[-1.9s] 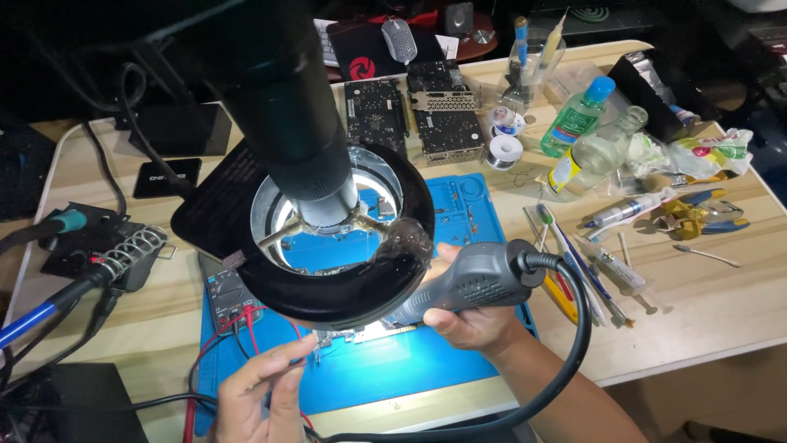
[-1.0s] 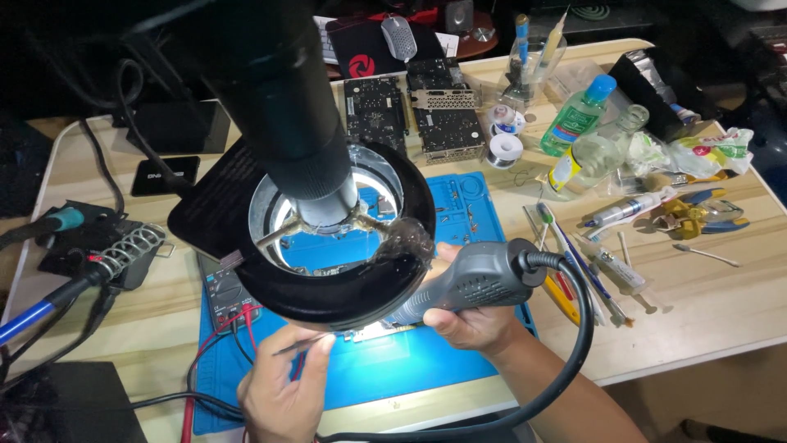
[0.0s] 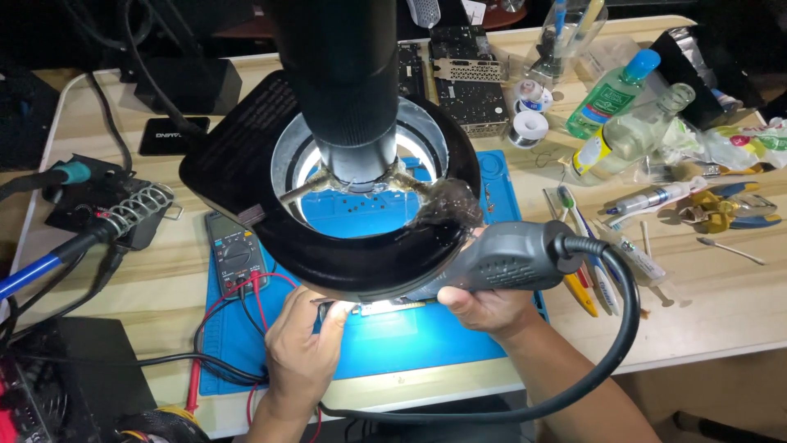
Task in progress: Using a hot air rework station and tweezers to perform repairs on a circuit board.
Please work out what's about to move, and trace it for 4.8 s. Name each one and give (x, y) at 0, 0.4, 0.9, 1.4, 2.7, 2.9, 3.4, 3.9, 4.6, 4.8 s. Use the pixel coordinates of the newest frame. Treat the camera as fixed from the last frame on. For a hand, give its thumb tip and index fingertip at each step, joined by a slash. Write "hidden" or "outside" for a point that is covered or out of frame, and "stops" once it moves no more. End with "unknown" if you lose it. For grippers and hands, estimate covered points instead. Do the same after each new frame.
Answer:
thin black tweezers: (325, 300) (326, 299) (329, 309) (331, 310) (336, 313) stops
left hand: (341, 301)/(340, 298) (341, 301)/(341, 292) (346, 300)/(341, 283) (346, 296)/(342, 274) (354, 297)/(350, 282) (353, 297)/(351, 281) (353, 298)/(351, 282) (355, 298)/(352, 279) (353, 296)/(353, 290) (353, 295)/(354, 294)
right hand: (446, 294)/(482, 243) (449, 295)/(489, 239) (446, 293)/(480, 239) (449, 296)/(477, 223) (451, 297)/(481, 230) stops

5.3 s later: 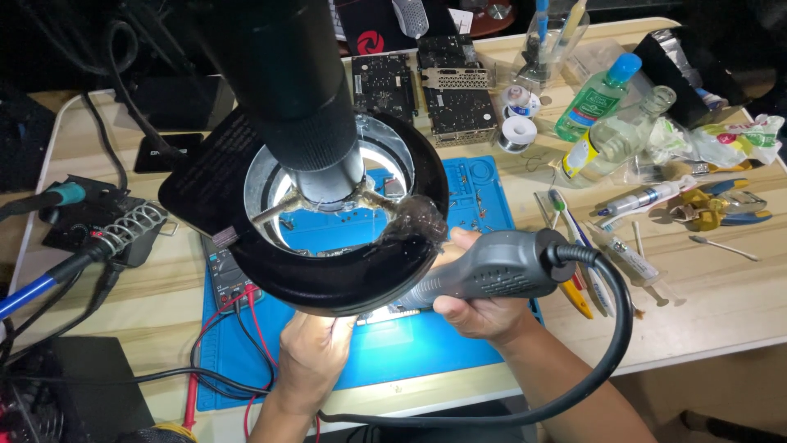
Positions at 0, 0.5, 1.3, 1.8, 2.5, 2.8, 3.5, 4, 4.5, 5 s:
thin black tweezers: (333, 324) (333, 323) (333, 322) (333, 322) (331, 324) (329, 325) (303, 338) (269, 372) stops
left hand: (347, 305)/(346, 310) (346, 303)/(346, 307) (346, 304)/(345, 311) (345, 305)/(345, 309) (344, 306)/(345, 301) (344, 307)/(343, 291) (311, 335)/(309, 327) (264, 377)/(259, 359) (264, 380)/(264, 362) (266, 380)/(266, 359)
right hand: (444, 308)/(470, 238) (444, 306)/(475, 235) (440, 305)/(472, 235) (439, 304)/(462, 234) (439, 308)/(464, 236) (438, 307)/(458, 241) (437, 310)/(457, 242) (447, 290)/(469, 241) (436, 300)/(453, 266) (443, 299)/(467, 258)

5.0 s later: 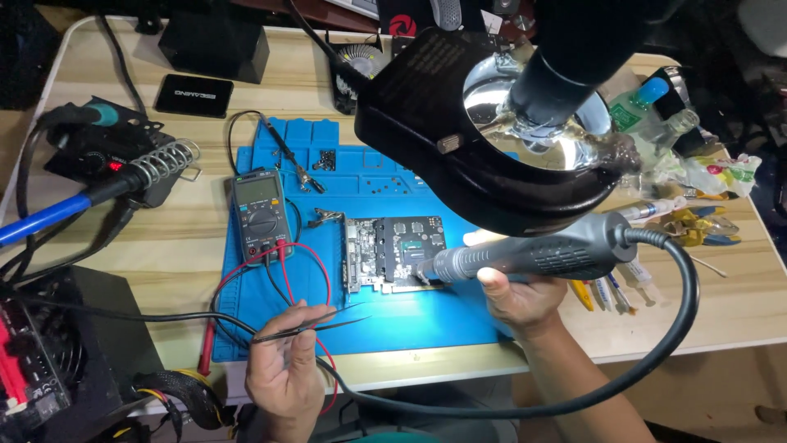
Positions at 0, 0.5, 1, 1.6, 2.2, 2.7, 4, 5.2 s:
right hand: (486, 272)/(513, 237) (483, 268)/(509, 233) (481, 274)/(493, 245) (481, 274)/(499, 245) (480, 275)/(502, 244) (478, 274)/(491, 246) (479, 274)/(504, 242) (481, 270)/(504, 241)

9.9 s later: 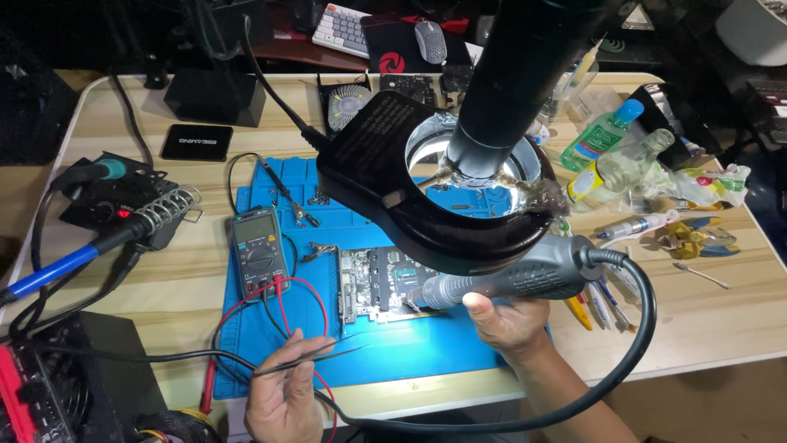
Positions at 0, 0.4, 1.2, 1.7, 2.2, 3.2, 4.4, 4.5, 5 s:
grey hot air gun: (516, 274) (517, 275) (519, 274) (517, 275) (514, 277) (520, 277) (529, 282) stops
thin black tweezers: (307, 358) (307, 358) (307, 358) (308, 358) (308, 358) (310, 356) (372, 291) stops
left hand: (305, 361)/(304, 345) (305, 360)/(304, 346) (304, 363)/(301, 345) (305, 363)/(299, 346) (304, 362)/(301, 346) (305, 362)/(303, 348) (368, 301)/(376, 293) stops
right hand: (470, 297)/(484, 266) (471, 296)/(491, 262) (472, 294)/(490, 261) (469, 296)/(490, 262) (468, 298)/(487, 264) (472, 299)/(492, 265) (479, 302)/(501, 267) stops

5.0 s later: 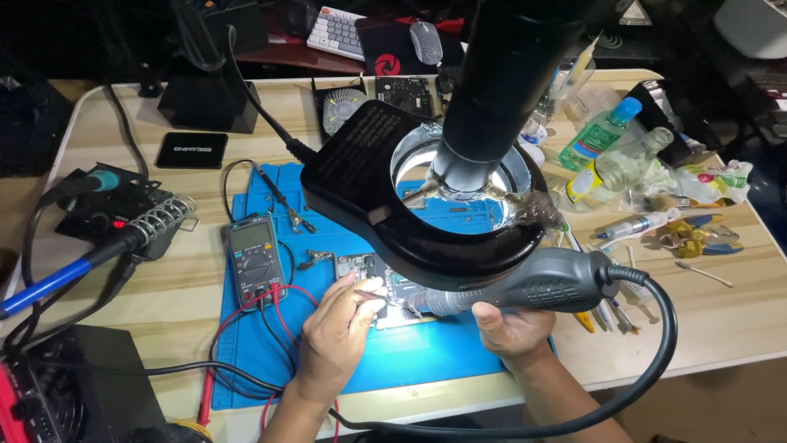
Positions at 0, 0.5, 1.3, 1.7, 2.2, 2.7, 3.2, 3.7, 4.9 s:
grey hot air gun: (528, 285) (529, 286) (529, 286) (525, 285) (522, 285) (522, 286) (521, 286) (527, 288) (565, 401)
thin black tweezers: (375, 295) (376, 296) (376, 297) (375, 297) (375, 297) (376, 298) (376, 298) (375, 298) (318, 282)
left hand: (367, 304)/(375, 299) (371, 304)/(375, 300) (372, 305)/(376, 298) (373, 305)/(375, 295) (372, 304)/(375, 296) (373, 304)/(374, 294) (374, 305)/(375, 294) (376, 305)/(376, 296) (332, 285)/(335, 276)
right hand: (477, 306)/(500, 272) (478, 307)/(501, 273) (477, 307)/(502, 270) (474, 308)/(498, 268) (472, 306)/(492, 270) (472, 306)/(491, 273) (471, 307)/(489, 275) (477, 310)/(503, 268) (569, 434)/(635, 437)

